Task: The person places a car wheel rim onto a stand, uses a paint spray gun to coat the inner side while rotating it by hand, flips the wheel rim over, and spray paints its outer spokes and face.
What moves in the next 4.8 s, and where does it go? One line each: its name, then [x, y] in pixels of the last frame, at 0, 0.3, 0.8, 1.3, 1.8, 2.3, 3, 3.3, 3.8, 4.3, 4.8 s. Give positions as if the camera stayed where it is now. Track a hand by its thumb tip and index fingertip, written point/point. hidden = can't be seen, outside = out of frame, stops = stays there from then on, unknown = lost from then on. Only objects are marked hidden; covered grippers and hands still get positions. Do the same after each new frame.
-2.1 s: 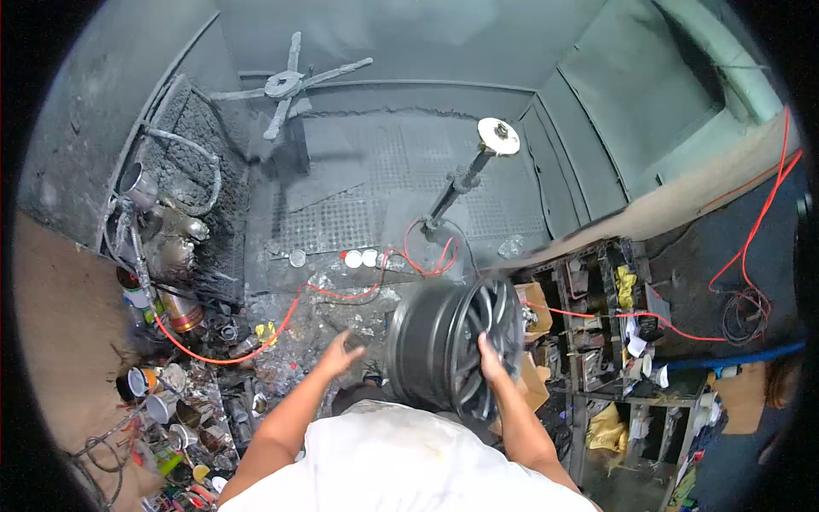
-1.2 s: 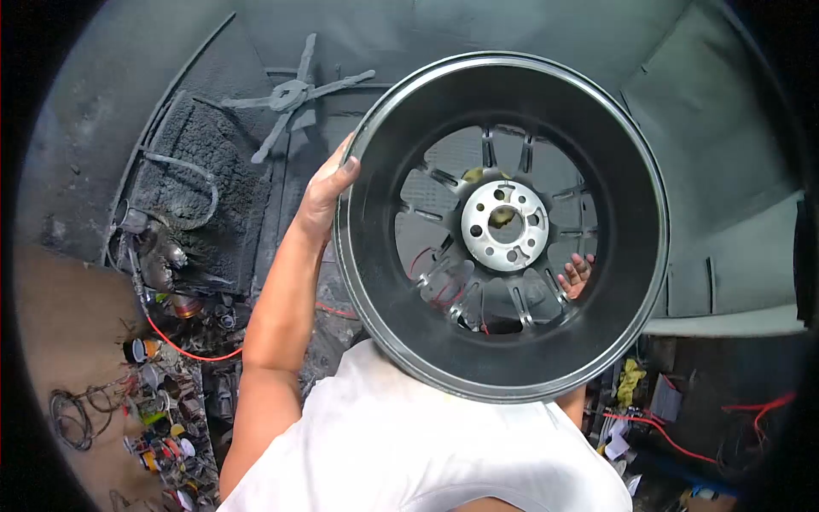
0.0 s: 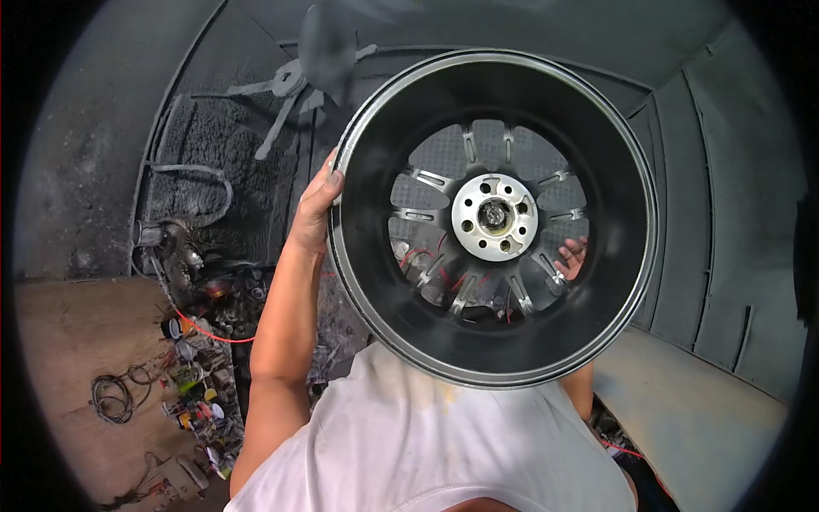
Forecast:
metal paint spray gun with cup: [148, 243] [148, 243] [148, 243] [151, 241] [195, 247] [444, 427] outside outside outside outside outside
left hand: [337, 167]/[360, 141] [308, 171]/[351, 160] [213, 282]/[214, 280] [169, 279]/[170, 277] [193, 299]/[192, 295] [378, 425]/[379, 406] [364, 449]/[375, 429] [370, 422]/[392, 393] [385, 385]/[407, 351] [327, 343]/[360, 302] [352, 361]/[379, 322]
right hand: [597, 254]/[579, 244] [591, 261]/[572, 252] [508, 324]/[494, 320] [366, 331]/[387, 327] [260, 354]/[276, 339] [410, 415]/[443, 413] outside/[451, 501] outside/[434, 505] outside/[425, 503] outside/[452, 503] outside/[472, 511]

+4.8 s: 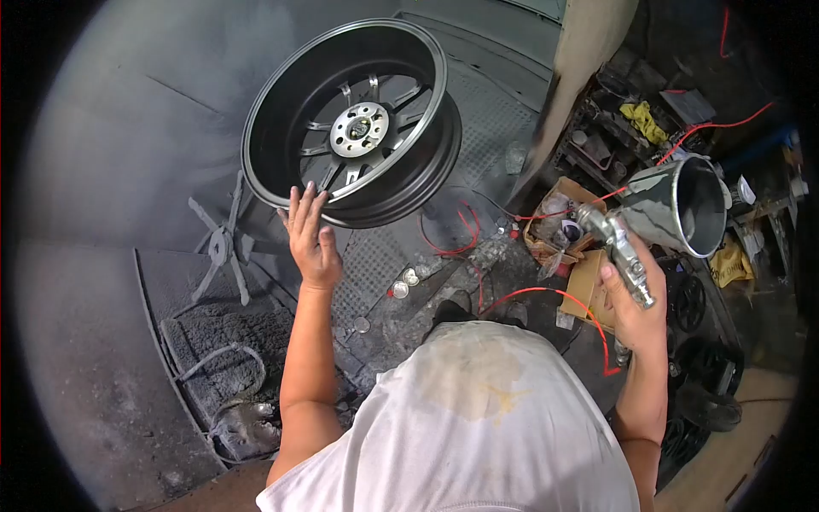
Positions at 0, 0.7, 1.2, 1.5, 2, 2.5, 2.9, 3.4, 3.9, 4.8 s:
metal paint spray gun with cup: [632, 246] [588, 257] [631, 241] [572, 305] [582, 273] [626, 245] [613, 259] [580, 299] [656, 252] [389, 176]
left hand: [329, 223]/[325, 192] [333, 225]/[324, 187] [274, 215]/[281, 186] [275, 206]/[270, 176] [303, 222]/[302, 188] [325, 218]/[312, 177] [294, 217]/[295, 186] [327, 222]/[318, 188] [463, 331]/[464, 295] [330, 251]/[349, 254]
right hand: [600, 272]/[606, 231] [567, 291]/[569, 251] [600, 266]/[608, 229] [560, 337]/[553, 292] [566, 309]/[563, 264] [600, 272]/[604, 235] [591, 295]/[592, 250] [568, 332]/[561, 292] [636, 277]/[638, 239] [354, 252]/[405, 169]

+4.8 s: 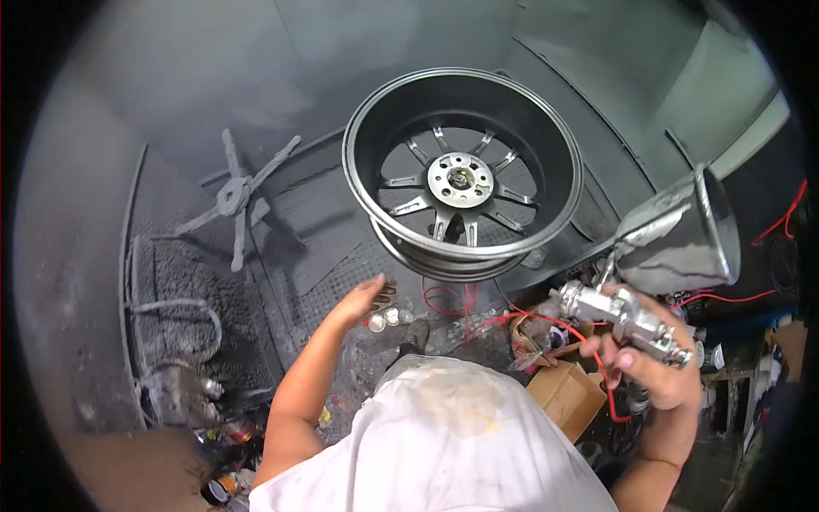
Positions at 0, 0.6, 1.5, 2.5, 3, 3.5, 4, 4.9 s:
metal paint spray gun with cup: [630, 307] [603, 104] [633, 191] [567, 175] [641, 179] [595, 230] [620, 246] [639, 240]
left hand: [385, 278]/[396, 287] [343, 180]/[375, 183] [388, 268]/[397, 245] [444, 323]/[464, 311] [368, 236]/[373, 227] [420, 292]/[427, 280] [382, 253]/[388, 245] [414, 277]/[419, 264]
right hand: [619, 357]/[608, 292] [587, 120]/[589, 109] [624, 217]/[619, 196] [561, 205]/[552, 175] [630, 208]/[637, 185] [580, 250]/[580, 220] [615, 262]/[604, 236] [631, 256]/[627, 226]

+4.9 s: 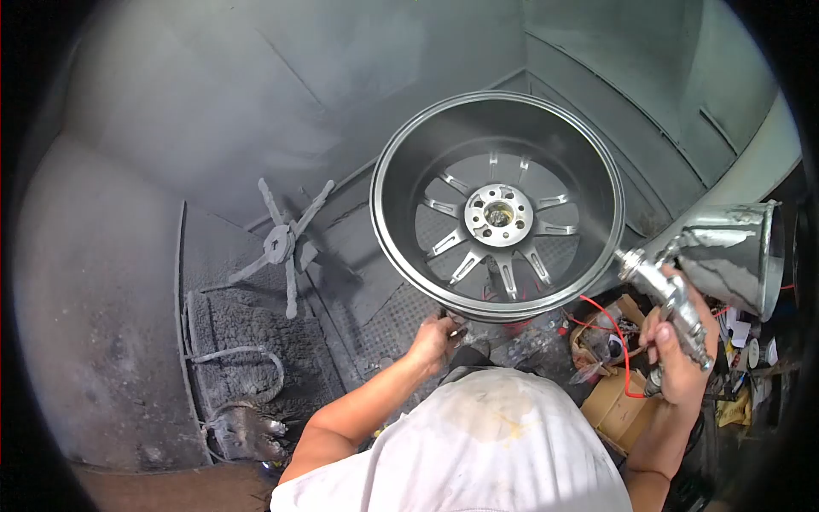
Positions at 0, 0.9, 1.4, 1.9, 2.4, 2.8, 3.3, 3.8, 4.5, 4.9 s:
metal paint spray gun with cup: [676, 292] [663, 295] [687, 279] [663, 297] [647, 313] [655, 315] [678, 277] [680, 285] [686, 272] [569, 197]
left hand: [457, 322]/[461, 307] [432, 301]/[437, 287] [465, 341]/[475, 327] [415, 281]/[424, 279] [432, 302]/[439, 296] [466, 325]/[471, 312] [437, 308]/[443, 302] [439, 308]/[442, 297] [432, 310]/[437, 296] [467, 329]/[465, 308]
right hand: [663, 322]/[666, 269] [649, 319]/[647, 278] [678, 298]/[681, 256] [654, 325]/[647, 278] [637, 347]/[630, 300] [651, 349]/[645, 298] [667, 298]/[669, 256] [667, 314]/[666, 268] [668, 311]/[675, 244] [553, 254]/[558, 183]

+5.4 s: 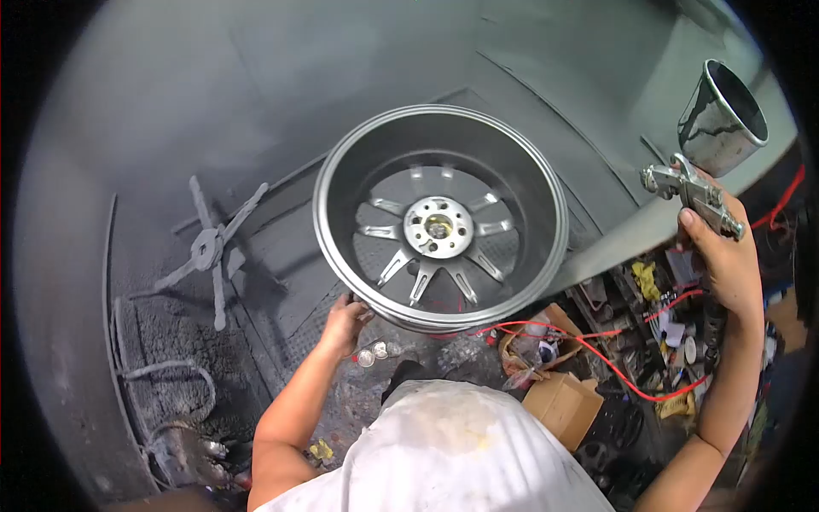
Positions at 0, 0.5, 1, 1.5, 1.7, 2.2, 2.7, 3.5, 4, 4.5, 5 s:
metal paint spray gun with cup: [694, 183] [711, 313] [635, 352] [671, 179] [674, 264] [551, 363] [454, 414] [178, 460] [167, 460] [159, 451] [159, 451]
left hand: [369, 308]/[370, 293] [478, 375]/[485, 364] [432, 356]/[435, 342] [408, 355]/[418, 331] [424, 351]/[429, 341] [502, 428]/[506, 427] outside outside [447, 511]/[449, 508] outside [338, 493]/[340, 489]
right hand: [683, 210]/[677, 172] [700, 343]/[704, 297] [638, 400]/[640, 326] [655, 225]/[657, 173] [653, 295]/[653, 252] [543, 386]/[540, 368] [469, 431]/[455, 420] [168, 469]/[172, 465] [156, 469]/[164, 461] [226, 509]/[221, 494] [380, 460]/[385, 444]

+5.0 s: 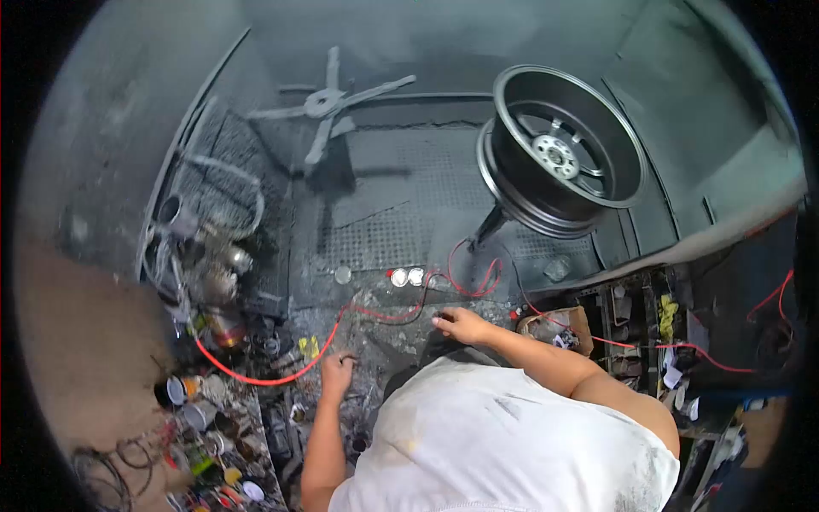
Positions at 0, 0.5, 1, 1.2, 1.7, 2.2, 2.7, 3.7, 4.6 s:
dark gray alloy wheel rim: [557, 155] [557, 155] [571, 145] [578, 144] [628, 115] [552, 160] [538, 185] [542, 175] [542, 175]
metal paint spray gun with cup: [164, 230] [164, 230] [164, 230] [164, 230] [164, 230] [164, 230] [164, 230] [172, 244] [547, 296]
left hand: [350, 358]/[353, 356] [531, 65]/[522, 52] [613, 94]/[593, 90] [614, 92]/[597, 89] [673, 9]/[642, 3] [471, 96]/[482, 110] [482, 176]/[483, 188] [198, 308]/[187, 311] [484, 346]/[469, 337]
right hand: [431, 323]/[434, 318] [506, 192]/[491, 206] [543, 184]/[538, 177] [546, 183]/[540, 177] [525, 183]/[511, 180] [584, 200]/[574, 198] [586, 222]/[577, 224] [435, 283]/[444, 292] [524, 316]/[534, 303]

